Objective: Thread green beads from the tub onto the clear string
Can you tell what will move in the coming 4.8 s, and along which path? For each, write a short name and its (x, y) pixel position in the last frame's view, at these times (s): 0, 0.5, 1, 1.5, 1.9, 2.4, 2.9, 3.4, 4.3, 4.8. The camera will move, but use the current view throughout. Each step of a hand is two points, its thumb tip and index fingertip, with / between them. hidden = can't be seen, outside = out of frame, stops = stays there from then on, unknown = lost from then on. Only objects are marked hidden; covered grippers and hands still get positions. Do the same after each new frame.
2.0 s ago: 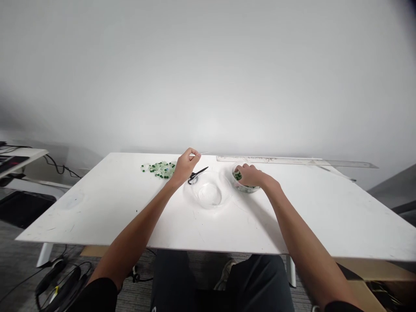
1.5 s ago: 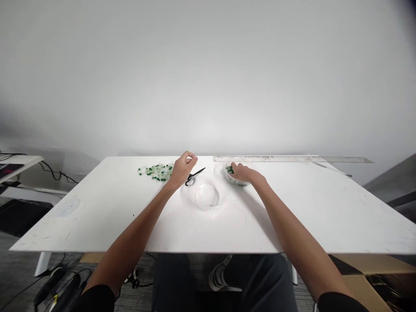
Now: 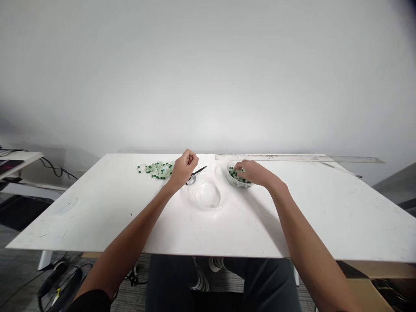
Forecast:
clear string: (200, 173) (200, 174) (199, 173) (203, 174) (206, 174) (209, 175) (211, 175) (212, 175) stops
pale translucent bead: hidden hidden (226, 156) (222, 159) (218, 165) (216, 167) (215, 168) stops
left hand: (198, 158)/(196, 162) (198, 157)/(195, 160) (197, 157)/(194, 160) (202, 160)/(199, 163) (205, 164)/(202, 168) (208, 170)/(206, 172) (209, 172)/(208, 173) (211, 172)/(208, 174) (212, 170)/(208, 175) (215, 173)/(213, 173)
right hand: (239, 173)/(235, 173) (236, 169)/(241, 173) (232, 155)/(229, 157) (228, 161)/(224, 160) (222, 164)/(220, 164) (221, 166)/(220, 166) (220, 167)/(220, 167) (219, 168)/(219, 167) (219, 168)/(217, 168) (218, 168)/(218, 172)

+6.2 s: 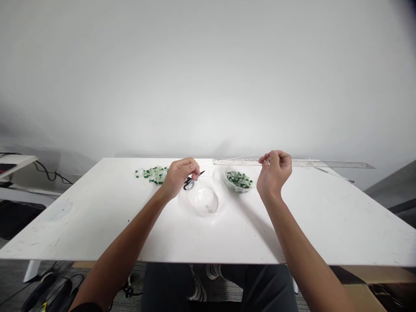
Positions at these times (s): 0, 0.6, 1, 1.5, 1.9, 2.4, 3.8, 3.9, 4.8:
clear string: (229, 167) (224, 173) (215, 185) (216, 183) (212, 182) stops
left hand: (195, 165)/(197, 174) (196, 168)/(189, 178) (207, 174)/(207, 163) (216, 180)/(216, 173) (210, 175)/(211, 176) (204, 170)/(206, 172) stops
right hand: (275, 151)/(274, 154) (248, 156)/(248, 158) (222, 173)/(221, 175) (219, 175)/(219, 177) (224, 171)/(223, 170) (231, 183)/(230, 174) (230, 167)/(233, 172) (229, 169)/(232, 174) (233, 169)/(231, 170)

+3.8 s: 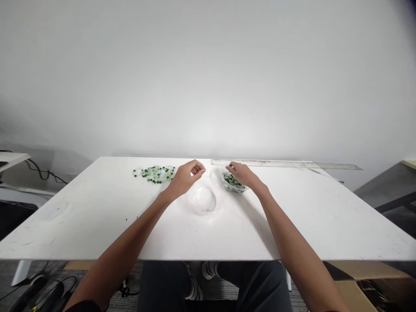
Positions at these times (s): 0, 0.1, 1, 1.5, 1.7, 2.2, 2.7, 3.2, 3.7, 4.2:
dark green bead: hidden hidden hidden hidden hidden hidden (228, 169) (214, 170) stops
right hand: (227, 167)/(230, 172) (226, 169)/(229, 174) (230, 169)/(228, 170) (233, 165)/(229, 166) (241, 167)/(232, 159) (235, 181)/(232, 181) (229, 168)/(229, 172) (217, 171)/(214, 170) stops

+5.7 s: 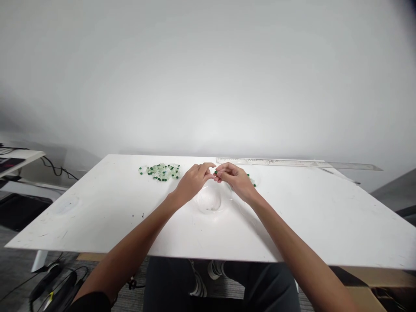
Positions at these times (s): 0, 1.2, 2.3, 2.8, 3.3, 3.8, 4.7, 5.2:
clear string: (214, 182) (243, 163) (232, 186) (221, 186) (223, 192) stops
dark green bead: (216, 173) hidden (205, 208) stops
left hand: (214, 176)/(215, 169) (201, 170)/(203, 175) (193, 163)/(190, 162) (215, 176)/(217, 178) (208, 172)/(210, 173) stops
right hand: (221, 172)/(217, 170) (299, 153)/(298, 155) (239, 162)/(239, 165) (221, 175)/(220, 178) (234, 180)/(231, 174) (231, 180)/(232, 178) (231, 165)/(233, 171) (232, 165)/(234, 171)

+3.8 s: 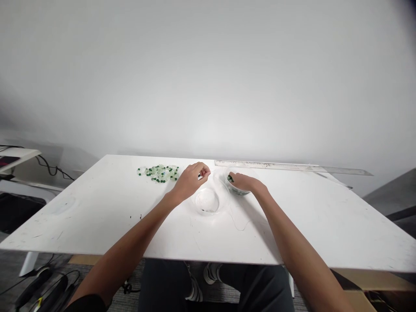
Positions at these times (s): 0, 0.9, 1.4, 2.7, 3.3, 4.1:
right hand: (230, 183)/(230, 181) (230, 168)/(232, 173) (231, 168)/(232, 173) (231, 172)/(228, 171) (232, 173)/(227, 174) (235, 177)/(235, 180)

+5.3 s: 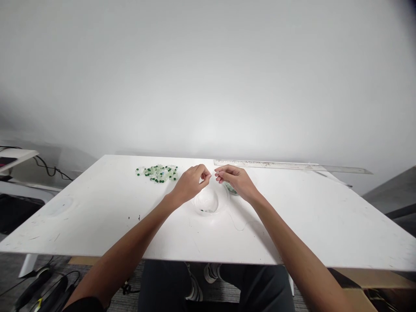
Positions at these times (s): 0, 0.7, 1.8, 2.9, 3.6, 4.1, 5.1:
clear string: (223, 194) (226, 195) (228, 194) (233, 165) (234, 168) (231, 175) (225, 194)
left hand: (208, 177)/(208, 178) (208, 177)/(209, 179) (209, 180)/(209, 181) (204, 172)/(207, 179) (204, 170)/(206, 180) (197, 167)/(196, 175) (207, 172)/(209, 174)
right hand: (221, 172)/(217, 172) (221, 174)/(217, 173) (228, 167)/(228, 171) (270, 153)/(267, 157) (276, 152)/(274, 157) (250, 156)/(249, 160) (230, 177)/(230, 173)

